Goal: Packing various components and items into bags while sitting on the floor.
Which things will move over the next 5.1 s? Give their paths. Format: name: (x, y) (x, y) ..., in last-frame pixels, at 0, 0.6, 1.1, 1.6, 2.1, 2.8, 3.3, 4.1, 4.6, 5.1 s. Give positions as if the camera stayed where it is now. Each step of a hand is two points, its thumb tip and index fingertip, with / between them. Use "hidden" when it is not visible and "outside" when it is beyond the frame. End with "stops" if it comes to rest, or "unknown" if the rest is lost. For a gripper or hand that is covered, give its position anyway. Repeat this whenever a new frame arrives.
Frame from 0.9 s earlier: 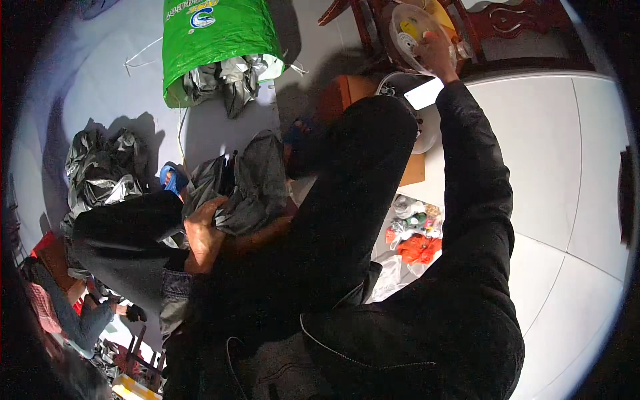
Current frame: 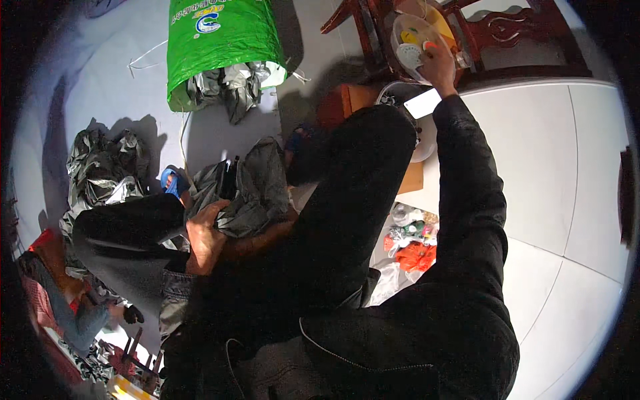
gray umbrella fabric: (243, 195) (244, 194) (244, 195) (248, 192) (235, 208) (228, 224) (227, 224) (237, 214) stops
white notched plastic disc: hidden (433, 54) (433, 55) (434, 52) (209, 158) (220, 189) (218, 204) (211, 211) (213, 208) (214, 205)
left hand: (220, 220)/(225, 202) (222, 220)/(227, 200) (219, 221)/(227, 202) (219, 220)/(230, 200) (224, 226)/(234, 205) (225, 222)/(214, 215) (215, 221)/(206, 210) (201, 221)/(205, 199) (200, 221)/(207, 203) (197, 220)/(205, 205)
right hand: (422, 53)/(426, 46) (438, 56)/(440, 44) (440, 57)/(441, 49) (422, 46)/(430, 43) (222, 154)/(222, 143) (230, 194)/(226, 190) (229, 206)/(225, 200) (220, 212)/(214, 207) (222, 208)/(218, 206) (222, 207)/(221, 205)

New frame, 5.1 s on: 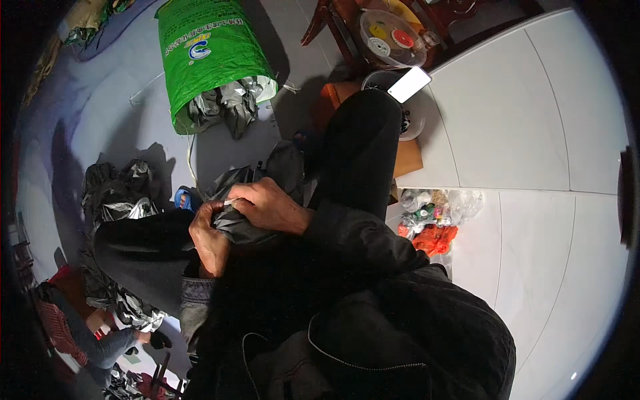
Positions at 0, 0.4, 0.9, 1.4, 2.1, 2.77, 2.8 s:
left hand: (214, 221)/(221, 205) (218, 219)/(221, 203) (221, 216)/(220, 205) (223, 215)/(218, 205) (220, 222)/(223, 200) (231, 223)/(229, 206) (233, 227)/(233, 209)
right hand: (237, 202)/(236, 201) (238, 203)/(236, 200) (235, 200)/(235, 196) (235, 199)/(236, 196) (237, 201)/(239, 196) (233, 186)/(239, 185) (232, 182)/(240, 182)

